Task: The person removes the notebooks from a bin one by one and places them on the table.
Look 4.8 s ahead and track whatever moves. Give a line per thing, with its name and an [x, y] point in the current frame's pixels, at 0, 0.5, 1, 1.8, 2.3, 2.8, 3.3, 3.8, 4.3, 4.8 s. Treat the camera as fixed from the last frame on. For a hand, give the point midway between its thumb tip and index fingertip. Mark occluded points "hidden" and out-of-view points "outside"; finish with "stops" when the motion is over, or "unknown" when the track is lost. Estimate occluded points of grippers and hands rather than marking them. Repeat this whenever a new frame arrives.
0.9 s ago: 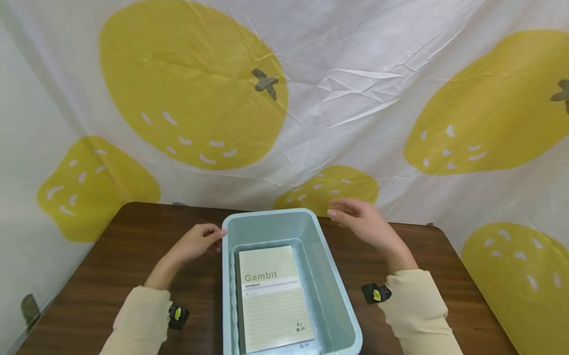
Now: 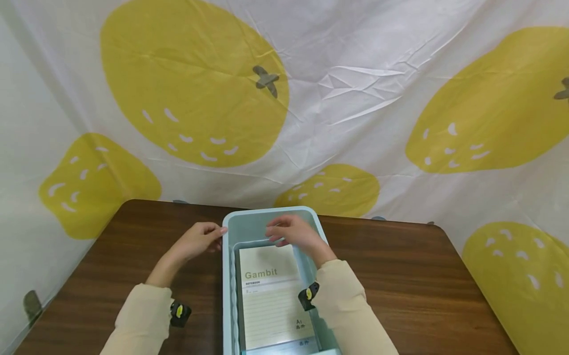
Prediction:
cream Gambit notebook: [274, 295] [274, 295] [274, 295] [276, 306] [278, 305] [279, 303] [281, 302] [281, 303] [281, 293] [287, 255]
right hand: [272, 225] [266, 236] [263, 244] [265, 251] [266, 248] [265, 249] [265, 244] [265, 243] [268, 232] [276, 192]

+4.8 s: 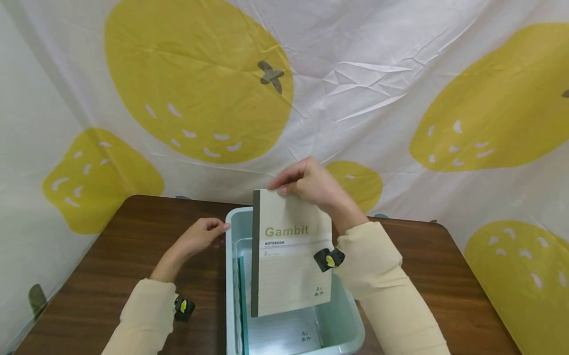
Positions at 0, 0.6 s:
cream Gambit notebook: [292, 252] [362, 201]
right hand: [280, 189] [359, 139]

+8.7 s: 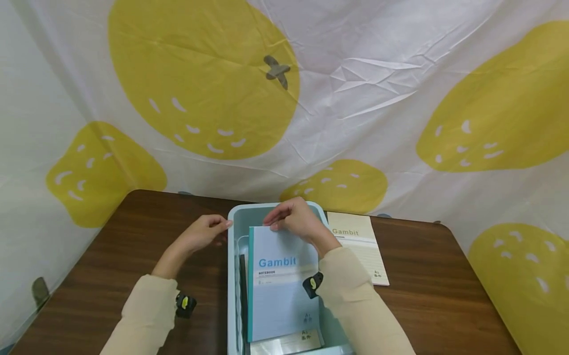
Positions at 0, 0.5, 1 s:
blue Gambit notebook: [284, 283] [286, 262] [309, 224]
right hand: [273, 222] [277, 199] [305, 159]

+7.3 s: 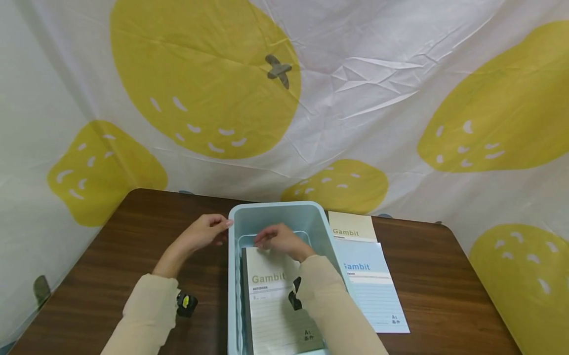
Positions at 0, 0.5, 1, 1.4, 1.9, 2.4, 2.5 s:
cream Gambit notebook: [281, 299] [282, 298] [283, 298] [283, 295] [281, 276] [287, 253] [292, 246]
right hand: [263, 241] [264, 240] [265, 239] [266, 233] [270, 217] [278, 192] [281, 183]

